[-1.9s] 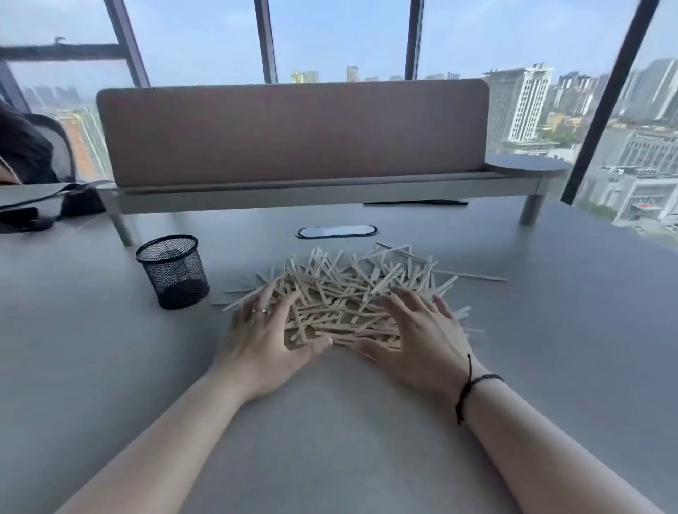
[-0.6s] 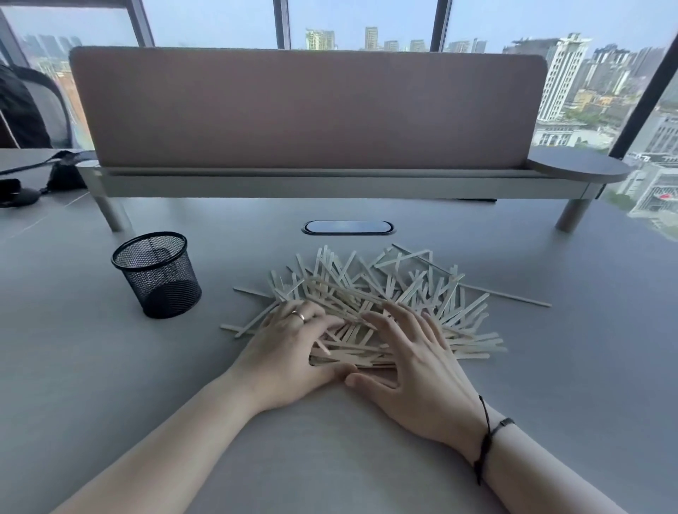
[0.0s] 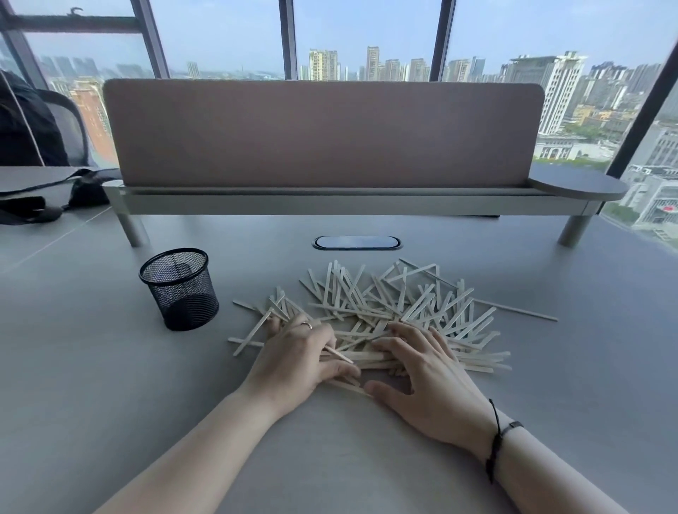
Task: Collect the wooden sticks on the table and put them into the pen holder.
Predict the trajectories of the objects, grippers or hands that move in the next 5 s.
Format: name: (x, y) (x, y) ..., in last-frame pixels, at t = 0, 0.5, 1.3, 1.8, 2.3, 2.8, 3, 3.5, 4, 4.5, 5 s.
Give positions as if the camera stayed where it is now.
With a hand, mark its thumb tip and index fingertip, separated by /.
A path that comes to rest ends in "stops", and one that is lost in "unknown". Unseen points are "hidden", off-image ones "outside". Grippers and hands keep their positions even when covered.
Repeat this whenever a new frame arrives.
bunch of wooden sticks: (312, 348) (316, 351) (309, 344) (310, 344) (307, 342) (287, 322) (281, 289) (298, 274) (317, 308) (281, 325) (287, 323)
bunch of wooden sticks: (408, 352) (411, 355) (414, 344) (421, 341) (422, 343) (409, 351) (408, 353) (405, 355) (405, 356) (411, 353) (412, 240)
left hand: (361, 369)/(327, 355) (372, 376)/(340, 343) (370, 377)/(346, 336) (370, 369)/(319, 357) (352, 353)/(333, 346) (324, 287)/(294, 316) (304, 246)/(285, 307) (323, 239)/(307, 287) (338, 275)/(326, 317) (298, 280)/(290, 310) (299, 279)/(306, 315)
right hand: (367, 382)/(370, 337) (371, 375)/(372, 335) (351, 362)/(373, 345) (354, 354)/(401, 347) (357, 361)/(405, 348) (356, 363)/(407, 346) (365, 359)/(402, 348) (360, 362)/(394, 355) (371, 365)/(397, 360) (362, 359)/(410, 353) (372, 201)/(403, 263)

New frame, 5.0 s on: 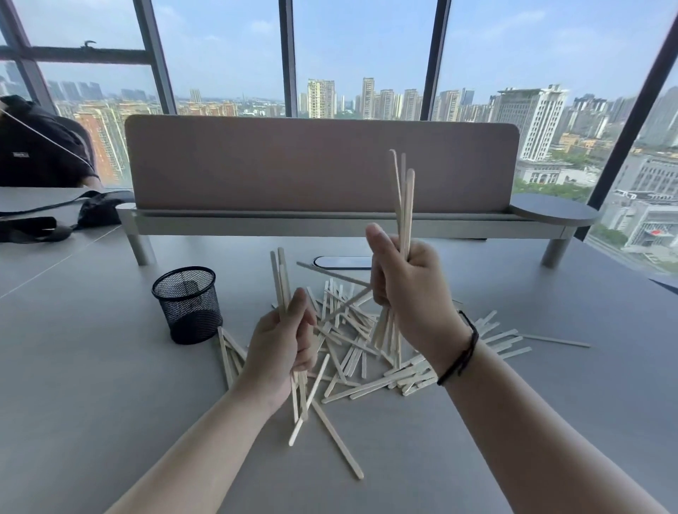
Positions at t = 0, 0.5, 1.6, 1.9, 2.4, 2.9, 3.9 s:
bunch of wooden sticks: (290, 334) (299, 328) (311, 348) (307, 350) (304, 345) (305, 346) (290, 344)
bunch of wooden sticks: (400, 260) (378, 290) (380, 305) (391, 302) (374, 317) (362, 335) (388, 335)
left hand: (302, 294)/(308, 327) (313, 291)/(337, 300) (334, 314)/(306, 354) (335, 322)/(305, 359) (325, 327)/(298, 359) (327, 323)/(303, 363) (311, 306)/(297, 359)
right hand: (366, 227)/(393, 280) (353, 249)/(365, 298) (353, 290)/(367, 321) (357, 286)/(367, 304) (337, 298)/(351, 306) (327, 316)/(350, 348) (356, 300)/(382, 349)

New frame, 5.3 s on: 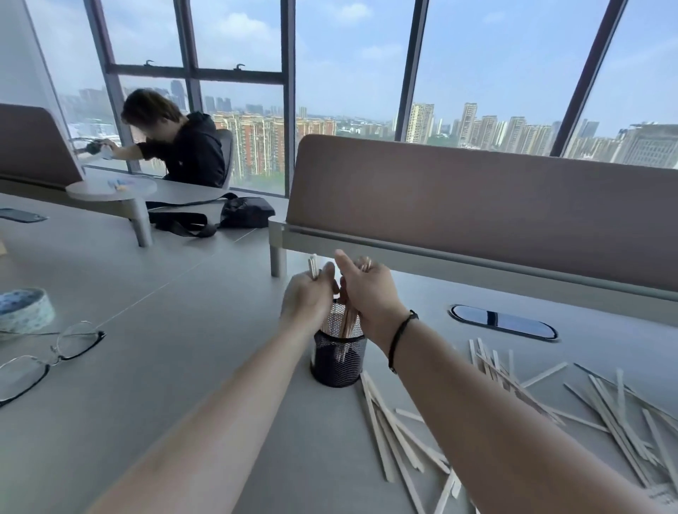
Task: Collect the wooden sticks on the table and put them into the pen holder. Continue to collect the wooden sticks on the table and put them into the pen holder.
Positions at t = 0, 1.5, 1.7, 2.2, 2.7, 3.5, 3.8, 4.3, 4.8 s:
bunch of wooden sticks: (320, 291) (365, 356) (365, 356) (365, 356) (365, 356) (365, 356) (365, 356) hidden hidden
bunch of wooden sticks: (353, 307) (384, 365) (384, 365) (384, 365) (384, 365) (384, 365) (384, 365) hidden hidden
bunch of wooden sticks: hidden (482, 459) (480, 450) (523, 475) (516, 469) (509, 481) (484, 462) (497, 460) (493, 461)
left hand: (329, 262)/(337, 291) (534, 465)/(487, 397) (526, 445)/(479, 389) (582, 493)/(534, 439) (574, 509)/(490, 400) outside/(531, 429) (546, 498)/(467, 411) (507, 467)/(519, 434) (504, 481)/(510, 434)
right hand: (336, 253)/(348, 278) outside/(543, 491) outside/(545, 474) (547, 496)/(536, 443) (663, 468)/outside (579, 482)/(580, 440) outside/(555, 449) outside/(557, 447) outside/(566, 441)

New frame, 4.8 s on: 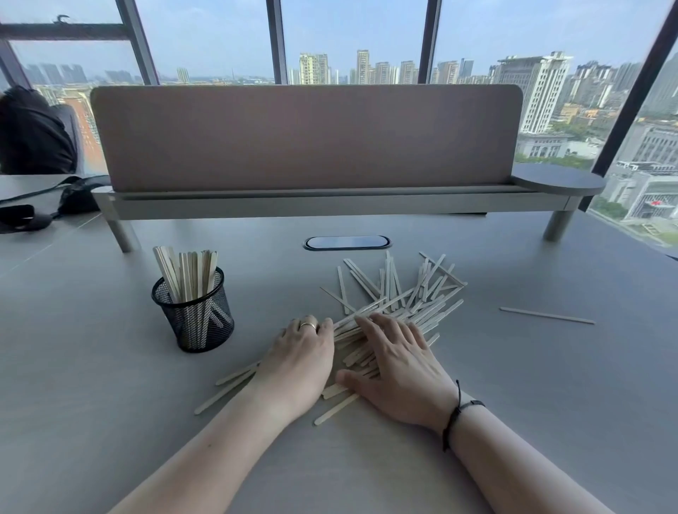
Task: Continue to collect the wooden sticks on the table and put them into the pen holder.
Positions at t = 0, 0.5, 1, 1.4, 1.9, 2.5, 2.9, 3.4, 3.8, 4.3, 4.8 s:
bunch of wooden sticks: (312, 344) (313, 341) (307, 340) (315, 338) (299, 327) (287, 288) (277, 288) (282, 296) (283, 295) (269, 293) (273, 315)
left hand: (321, 356)/(325, 321) (312, 348)/(336, 319) (320, 335)/(324, 328) (350, 345)/(319, 335) (313, 341)/(299, 330) (311, 278)/(273, 314) (294, 273)/(297, 318) (314, 288)/(286, 324) (310, 283)/(301, 318) (291, 274)/(275, 324) (301, 292)/(286, 336)
right hand: (339, 371)/(356, 311) (339, 369)/(364, 298) (339, 368)/(367, 295) (349, 350)/(369, 293) (369, 335)/(372, 301) (365, 335)/(363, 330) (354, 407)/(356, 323) (322, 388)/(348, 347) (311, 380)/(352, 351) (312, 377)/(360, 353) (313, 377)/(365, 356)

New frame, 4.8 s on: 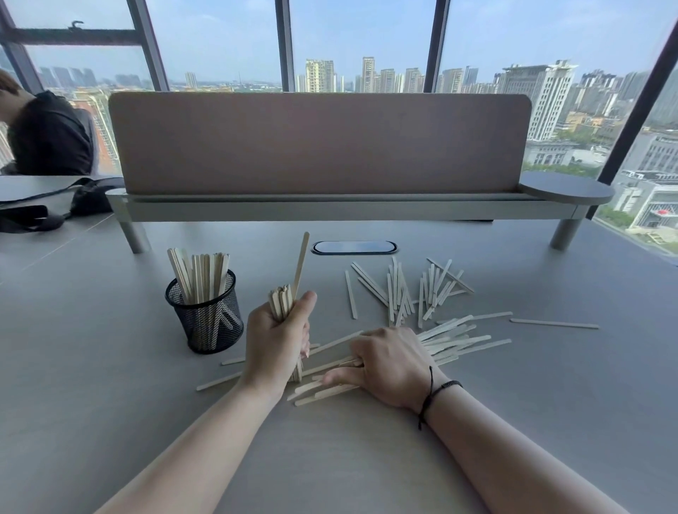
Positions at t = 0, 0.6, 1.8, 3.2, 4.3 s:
bunch of wooden sticks: (285, 318) (285, 321) (280, 322) (289, 324) (313, 339)
bunch of wooden sticks: (392, 357) (392, 358) (384, 361) (370, 278) (385, 292)
left hand: (312, 295)/(297, 338) (307, 295)/(300, 339) (301, 295)/(294, 333) (320, 296)/(314, 323) (362, 340)/(348, 341)
right hand: (323, 380)/(374, 360) (328, 372)/(385, 361) (319, 391)/(371, 364) (345, 220)/(363, 249) (364, 253)/(376, 296)

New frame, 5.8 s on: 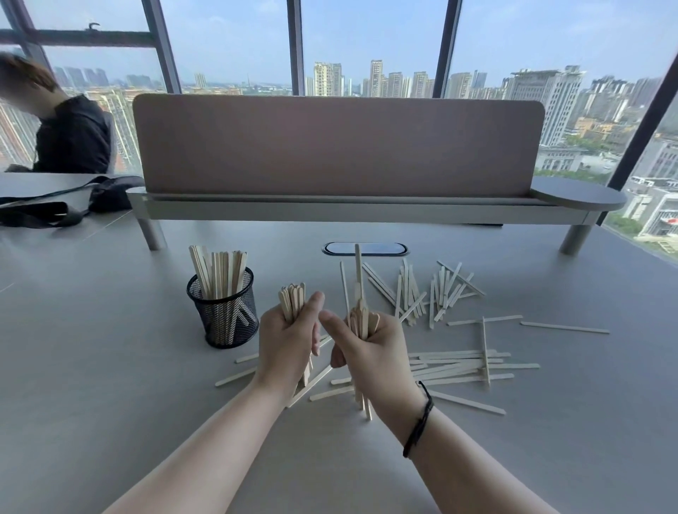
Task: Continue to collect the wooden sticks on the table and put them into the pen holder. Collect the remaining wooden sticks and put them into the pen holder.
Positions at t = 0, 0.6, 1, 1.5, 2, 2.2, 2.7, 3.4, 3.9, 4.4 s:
bunch of wooden sticks: (295, 323) (294, 323) (301, 327) (182, 229) (208, 275) (213, 288) stops
bunch of wooden sticks: (361, 339) (373, 346) (366, 350) (264, 235) (229, 265) (228, 289) stops
loose bunch of wooden sticks: (445, 371) (445, 371) (445, 371) (445, 371) (445, 371) (445, 371) (445, 371) (427, 371) (416, 367) (412, 353)
left hand: (320, 294)/(313, 339) (324, 288)/(297, 336) (324, 294)/(307, 339) (183, 171)/(165, 219) (206, 223)/(202, 220) (200, 230)/(196, 218) (230, 251)/(227, 236) (397, 385)/(374, 313) (442, 402)/(420, 316) (416, 375)/(413, 331)
right hand: (324, 312)/(346, 355) (335, 302)/(369, 350) (319, 311)/(358, 351) (239, 169)/(253, 215) (211, 208)/(217, 213) (214, 230)/(211, 226) (254, 274)/(259, 247) (455, 363)/(466, 321) (423, 346)/(427, 317) (503, 316)/(520, 318)

